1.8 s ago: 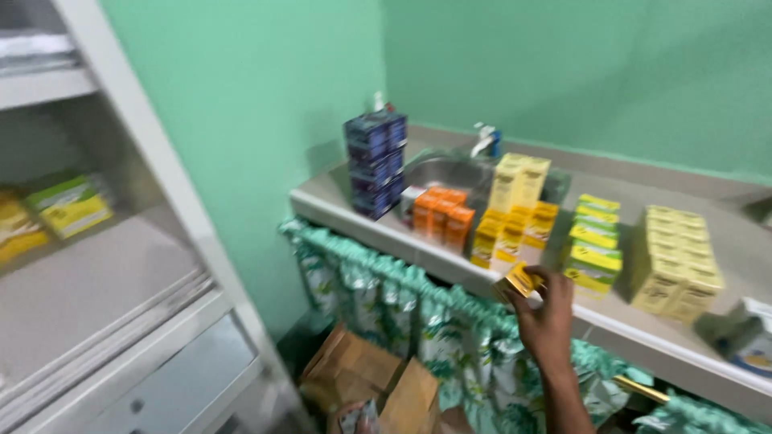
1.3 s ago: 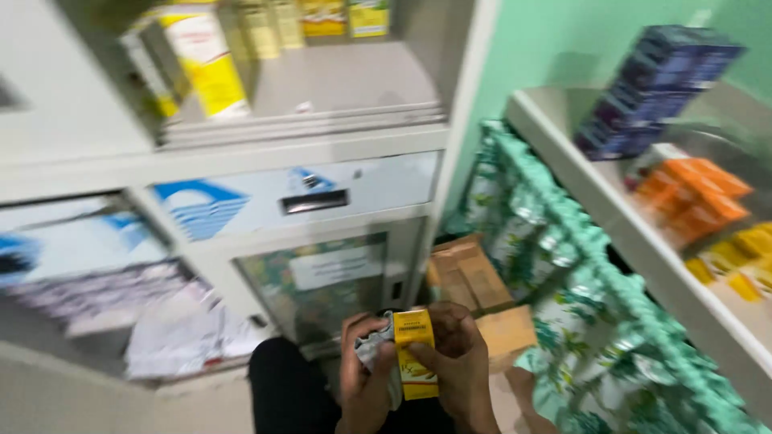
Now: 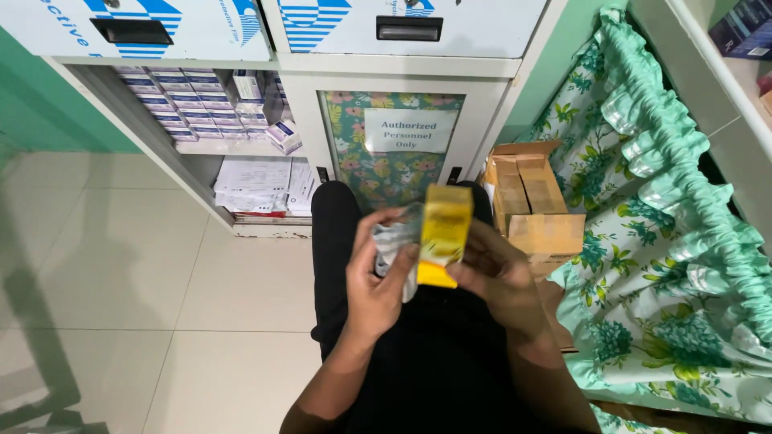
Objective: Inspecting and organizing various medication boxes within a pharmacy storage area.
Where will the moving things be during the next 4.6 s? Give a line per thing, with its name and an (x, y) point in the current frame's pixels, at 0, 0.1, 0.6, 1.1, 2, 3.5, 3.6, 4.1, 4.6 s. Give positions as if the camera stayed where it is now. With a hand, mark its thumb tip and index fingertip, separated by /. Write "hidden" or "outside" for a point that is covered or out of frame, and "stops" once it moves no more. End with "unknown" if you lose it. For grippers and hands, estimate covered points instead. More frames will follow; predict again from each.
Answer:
yellow medicine box: (444, 236) (425, 256) (441, 241) (457, 229) (445, 251) (441, 250) (445, 252) (443, 244) (442, 232)
gray striped cloth: (398, 245) (381, 237) (400, 242) (418, 234) (400, 246) (407, 247) (408, 243) (410, 245) (408, 239)
left hand: (420, 248)/(411, 226) (403, 239)/(398, 224) (407, 243)/(404, 217) (413, 245)/(424, 214) (391, 235)/(404, 227) (395, 232)/(408, 204) stops
right hand: (444, 276)/(450, 223) (433, 295)/(436, 237) (444, 280)/(445, 230) (460, 251)/(462, 213) (449, 276)/(455, 235) (448, 270)/(447, 239) (450, 275)/(447, 237) (450, 266)/(448, 233) (444, 256)/(452, 229)

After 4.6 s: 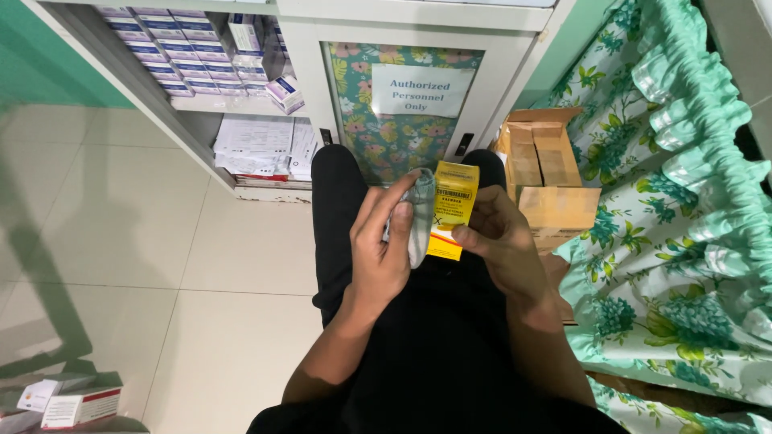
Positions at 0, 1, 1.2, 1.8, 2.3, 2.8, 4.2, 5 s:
right hand: (454, 235)/(463, 207) (447, 255)/(468, 225) (447, 245)/(468, 221) (450, 250)/(470, 224) (448, 247)/(471, 228) (457, 237)/(468, 224) (455, 247)/(473, 199) (462, 259)/(468, 193)

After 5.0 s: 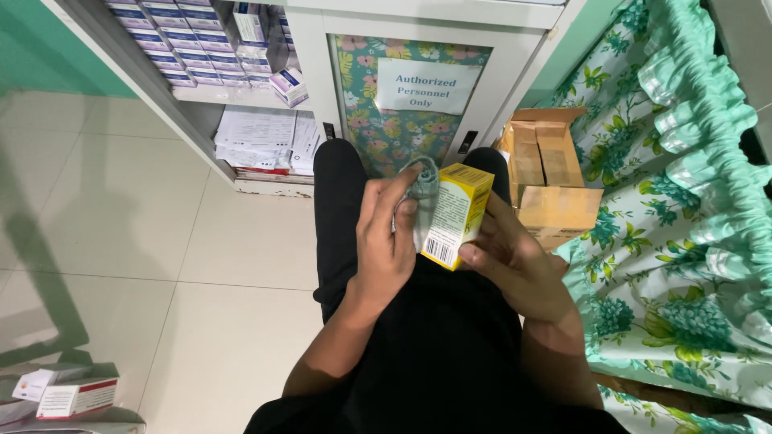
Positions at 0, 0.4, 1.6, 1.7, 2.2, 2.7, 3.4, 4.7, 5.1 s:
yellow medicine box: (456, 217) (464, 218) (461, 206) (460, 210) (463, 200) (468, 207) (462, 214) (461, 205) (464, 204)
gray striped cloth: (422, 199) (430, 203) (419, 207) (415, 206) (418, 212) (423, 217) (418, 207) (421, 208) (424, 211)
left hand: (406, 202)/(420, 164) (416, 207)/(425, 170) (406, 197)/(419, 165) (403, 196)/(413, 166) (403, 194)/(419, 171) (407, 194)/(420, 173) (394, 192)/(411, 166) (410, 198)/(419, 171) (411, 199)/(423, 172)
right hand: (464, 253)/(472, 186) (454, 248)/(459, 198) (447, 237)/(462, 182) (446, 244)/(463, 184) (450, 238)/(466, 181) (457, 248)/(472, 190) (454, 253)/(468, 191) (449, 237)/(467, 187) (448, 240)/(471, 190)

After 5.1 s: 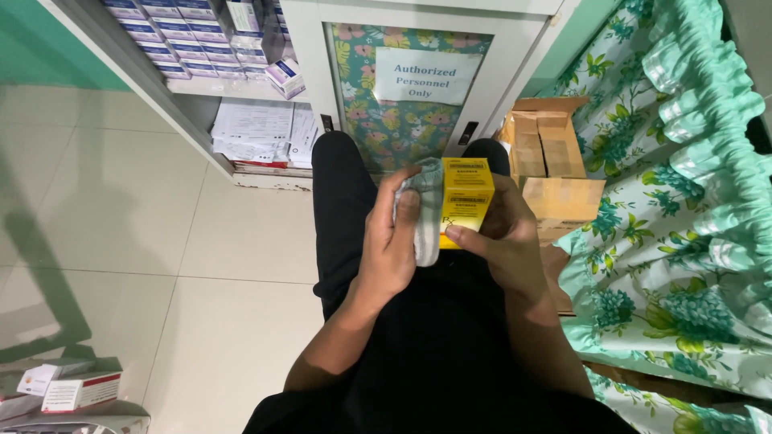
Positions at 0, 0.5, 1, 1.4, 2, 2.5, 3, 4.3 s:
yellow medicine box: (466, 201) (465, 202) (461, 221) (458, 229) (462, 211) (450, 208) (455, 216) (452, 229)
left hand: (412, 197)/(424, 169) (410, 194)/(420, 166) (404, 193)/(415, 167) (404, 197)/(419, 168) (409, 197)/(423, 168) (395, 190)/(405, 163) (404, 203)/(412, 171) (407, 197)/(412, 167)
right hand: (449, 237)/(473, 187) (453, 240)/(475, 192) (448, 258)/(469, 206) (453, 255)/(475, 212) (448, 249)/(474, 204) (454, 234)/(477, 207) (463, 229)/(482, 234) (454, 234)/(473, 240)

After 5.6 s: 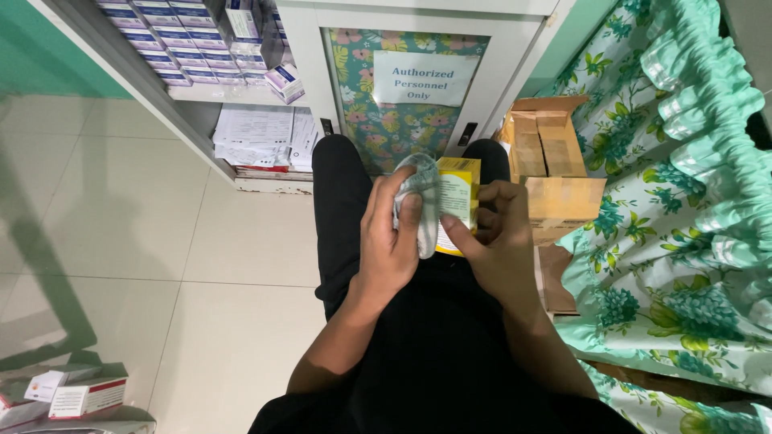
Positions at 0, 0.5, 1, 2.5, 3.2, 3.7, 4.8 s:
yellow medicine box: (456, 205) (453, 208) (456, 219) (458, 221) (463, 213) stops
right hand: (447, 219)/(482, 200) (442, 236)/(466, 200) (447, 237)/(468, 213) (449, 236)/(474, 214) (453, 226)/(473, 207) (448, 238)/(476, 214) (447, 236)/(478, 211)

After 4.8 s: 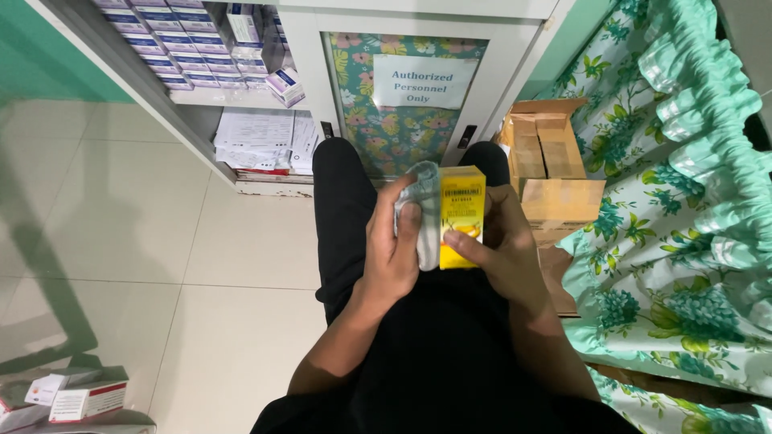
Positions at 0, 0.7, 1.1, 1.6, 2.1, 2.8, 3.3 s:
yellow medicine box: (462, 217) (454, 210) (459, 213) (461, 212) (467, 200) (459, 201) (455, 198)
right hand: (447, 240)/(478, 215) (457, 237)/(478, 187) (447, 239)/(469, 210) (461, 227)/(478, 216) (448, 221)/(494, 177) (449, 227)/(479, 184) (447, 226)/(475, 197)

